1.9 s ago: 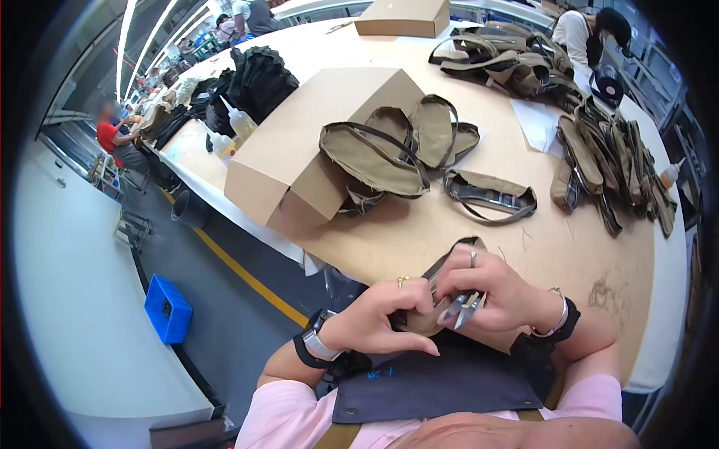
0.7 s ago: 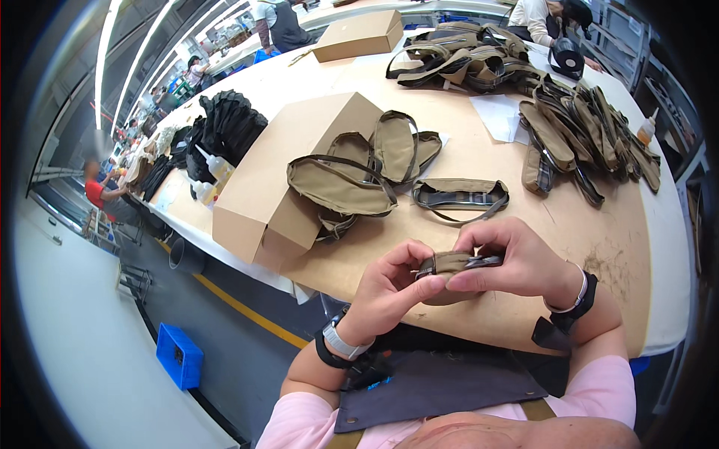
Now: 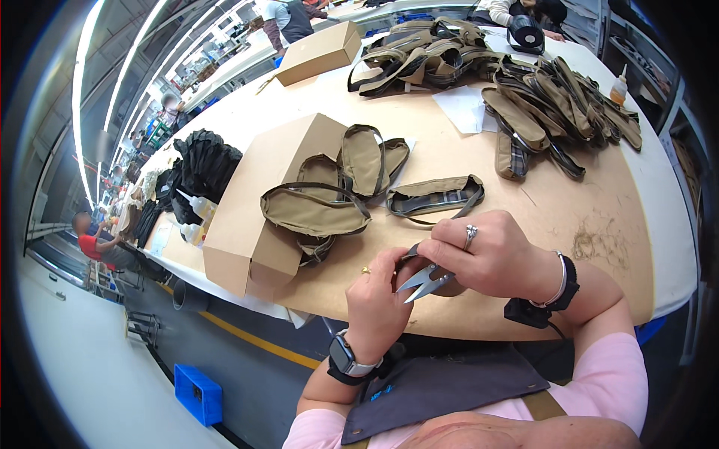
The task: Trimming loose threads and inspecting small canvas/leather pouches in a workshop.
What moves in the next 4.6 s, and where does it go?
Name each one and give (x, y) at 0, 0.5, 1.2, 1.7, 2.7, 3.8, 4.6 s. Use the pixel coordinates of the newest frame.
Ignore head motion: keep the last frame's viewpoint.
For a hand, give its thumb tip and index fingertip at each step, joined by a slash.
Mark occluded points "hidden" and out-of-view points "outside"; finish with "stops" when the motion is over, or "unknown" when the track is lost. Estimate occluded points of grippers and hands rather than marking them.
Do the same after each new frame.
metal thread snips: (427, 281) (425, 274) (442, 280) (457, 233) (447, 203) (426, 225) (407, 255)
khaki canvas pouch: (430, 275) (422, 275) (385, 301) (388, 279) (394, 269) (400, 310) (386, 321)
left hand: (411, 263)/(404, 249) (409, 282)/(395, 282) (339, 280)/(349, 277) (333, 280)/(340, 276) (347, 286)/(354, 276) (396, 285)/(409, 275) (369, 293)/(383, 275)
right hand: (438, 258)/(428, 250) (436, 264)/(429, 250) (433, 317)/(442, 307) (442, 271)/(447, 257) (430, 246)/(427, 214) (415, 255)/(417, 256) (403, 302)/(406, 283)

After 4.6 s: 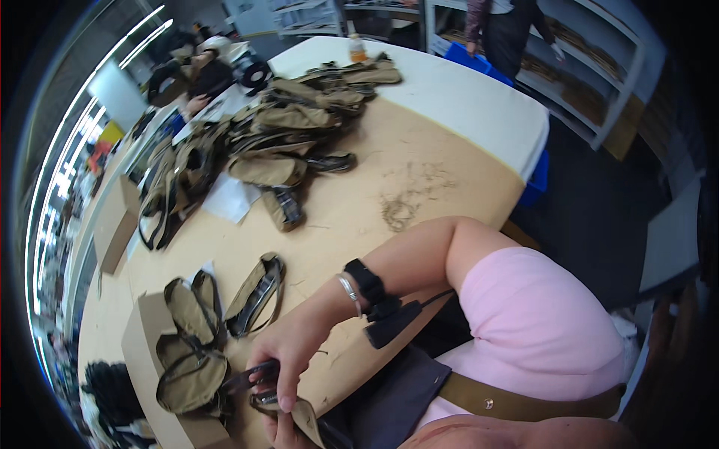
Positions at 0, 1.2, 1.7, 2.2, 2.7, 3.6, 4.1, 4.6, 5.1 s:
metal thread snips: (254, 376) (228, 363) hidden hidden hidden (271, 345) (281, 345) (288, 358) (267, 264)
khaki canvas pouch: (301, 421) (281, 403) (286, 401) (293, 399) (298, 399) (283, 377) (271, 378) (162, 349) (203, 379)
left hand: (276, 409)/(273, 387) (252, 406)/(237, 389) (245, 399)/(205, 377) (230, 389)/(169, 373) (226, 399)/(172, 394) (290, 384)/(284, 384) (266, 388)/(275, 382) (152, 357)/(157, 377) (276, 357)/(260, 349)
right hand: (282, 411)/(277, 391) (254, 400)/(236, 382) (215, 407)/(205, 394) (199, 415)/(176, 394) (221, 411)/(207, 391) (260, 368)/(253, 358) (276, 373)/(255, 342) (283, 372)/(266, 356) (263, 270)/(263, 257)

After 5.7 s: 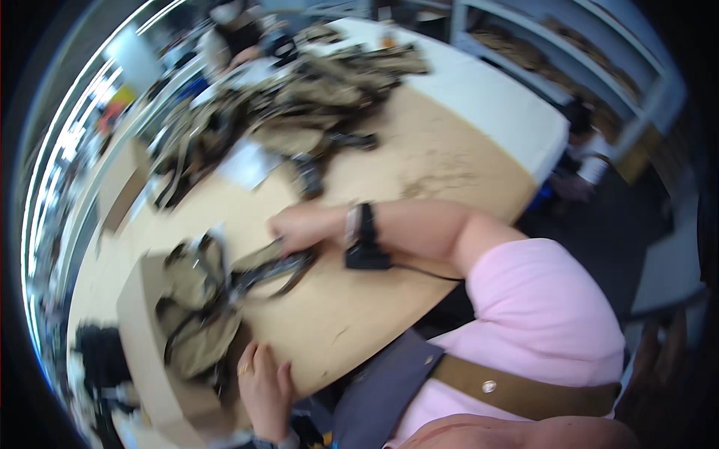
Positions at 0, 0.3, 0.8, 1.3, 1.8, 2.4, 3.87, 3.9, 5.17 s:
metal thread snips: (286, 269) (289, 290) (295, 326) (289, 320) (290, 312) (319, 306) (330, 315) (330, 313) (340, 327)
khaki pouch with plaid lining: (270, 267) (281, 256) (309, 302) (304, 309) (290, 336) (293, 342) (296, 326) stops
left hand: (285, 366)/(263, 348) (295, 369)/(273, 348) (306, 375)/(295, 359) (316, 362)/(304, 348) (293, 371)/(288, 365) (289, 384)/(282, 380) (312, 334)/(307, 334) stops
right hand: (284, 260)/(279, 238) (297, 256)/(297, 235) (298, 337)/(308, 339) (294, 327)/(298, 321) (298, 317)/(298, 311) (323, 305)/(313, 305) (342, 318)/(331, 305) (344, 318)/(333, 304) (344, 334)/(353, 319)

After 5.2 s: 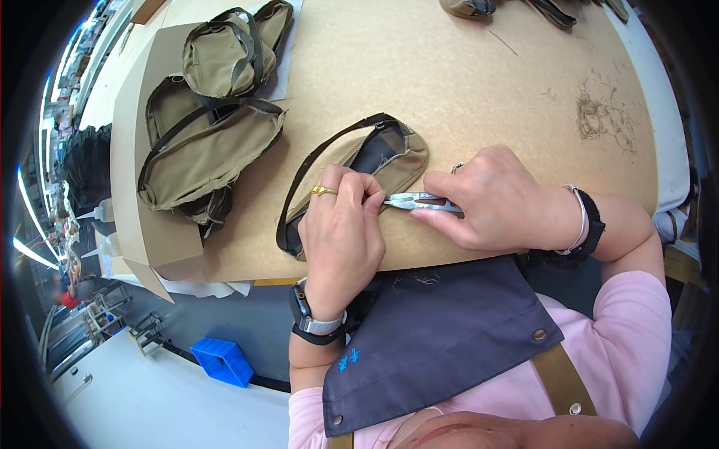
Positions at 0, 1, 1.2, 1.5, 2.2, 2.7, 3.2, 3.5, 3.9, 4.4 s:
metal thread snips: (421, 202) (418, 211) (417, 213) (414, 217) (422, 202) (418, 204) (419, 194) (415, 193) (406, 177) (394, 175)
khaki pouch with plaid lining: (362, 177) (361, 183) (362, 185) (361, 183) (358, 194) (359, 179) (358, 173) (356, 173) (340, 170) (329, 166)
left hand: (371, 193)/(369, 195) (356, 217)/(354, 209) (356, 216)/(353, 211) (355, 212)/(353, 209) (341, 245)/(329, 256) (365, 215)/(365, 205) (366, 209)/(364, 202) (365, 208)/(362, 201) (371, 203)/(360, 190) (369, 198)/(353, 187)
right hand: (426, 216)/(444, 199) (424, 225)/(442, 208) (422, 225)/(441, 209) (418, 226)/(438, 209) (427, 214)/(447, 198) (427, 219)/(443, 196) (424, 211)/(443, 189) (422, 209)/(442, 187) (414, 194)/(438, 174) (400, 194)/(433, 173)

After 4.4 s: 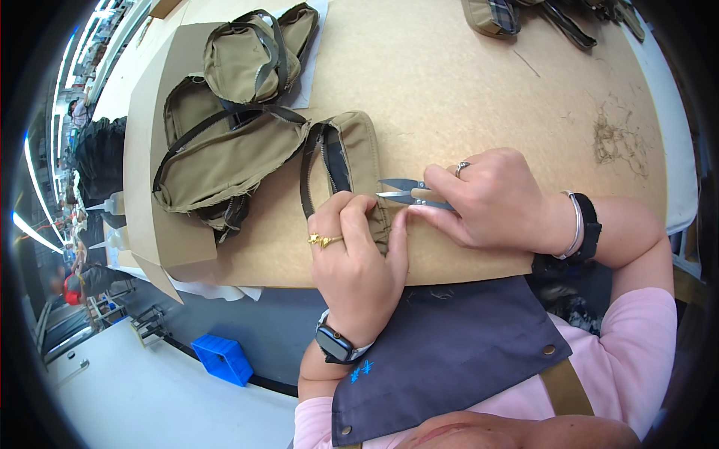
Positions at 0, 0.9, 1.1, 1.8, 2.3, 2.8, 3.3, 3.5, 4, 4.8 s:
metal thread snips: (413, 193) (423, 198) (422, 199) (436, 163) (446, 185) (433, 207) (440, 199) (439, 201) (434, 194) (439, 181)
khaki canvas pouch: (230, 163) (230, 163) (230, 163) (230, 163) (230, 163) (230, 163) (230, 163) (237, 149) (262, 165) (191, 74)
khaki pouch with plaid lining: (351, 180) (359, 184) (359, 184) (363, 191) (365, 188) (364, 193) (363, 200) stops
khaki canvas pouch: (191, 106) (191, 106) (191, 106) (191, 106) (191, 106) (191, 106) (191, 106) (191, 106) (222, 120) (177, 118)
khaki canvas pouch: (243, 61) (243, 61) (243, 61) (243, 61) (243, 61) (243, 61) (243, 61) (243, 61) (298, 60) (282, 62)
left hand: (388, 214)/(373, 203) (383, 214)/(374, 206) (383, 214)/(375, 207) (386, 219)/(376, 214) (387, 209)/(383, 205) (378, 205)/(375, 203) (261, 132)/(210, 123) (309, 133)/(251, 69) (274, 173)/(305, 96) (174, 48)/(150, 45)
right hand: (419, 212)/(452, 194) (428, 209)/(455, 199) (427, 211)/(456, 200) (436, 177)/(465, 170) (446, 197)/(467, 183) (439, 219)/(462, 206) (446, 215)/(470, 198) (440, 216)/(466, 199) (437, 211)/(458, 188) (441, 197)/(459, 177)

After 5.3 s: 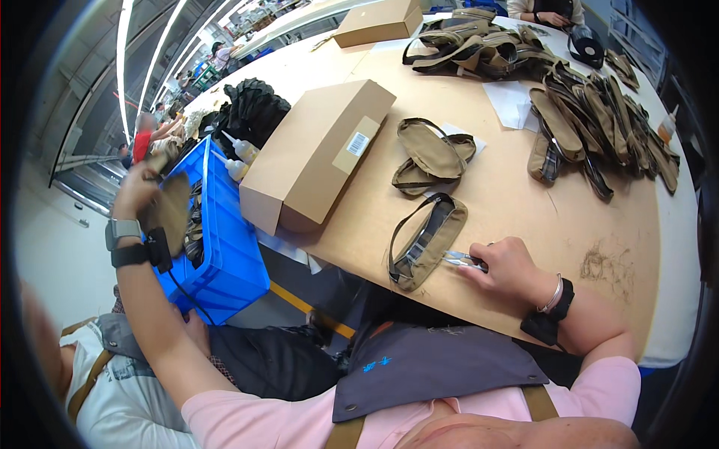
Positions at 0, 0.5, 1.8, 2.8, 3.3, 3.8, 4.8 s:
metal thread snips: (465, 262) (464, 260) (476, 236) (468, 262) stops
khaki canvas pouch: (425, 176) (453, 156) hidden hidden hidden hidden hidden
left hand: (162, 187)/(153, 175) (416, 195)/(439, 176) (435, 215)/(434, 202) (440, 253)/(441, 249) (435, 245)/(436, 245) (436, 245)/(436, 245) (413, 275)/(414, 264)
right hand: (461, 271)/(479, 263) (460, 271)/(479, 264) (472, 244)/(485, 242) (471, 271)/(488, 268) stops

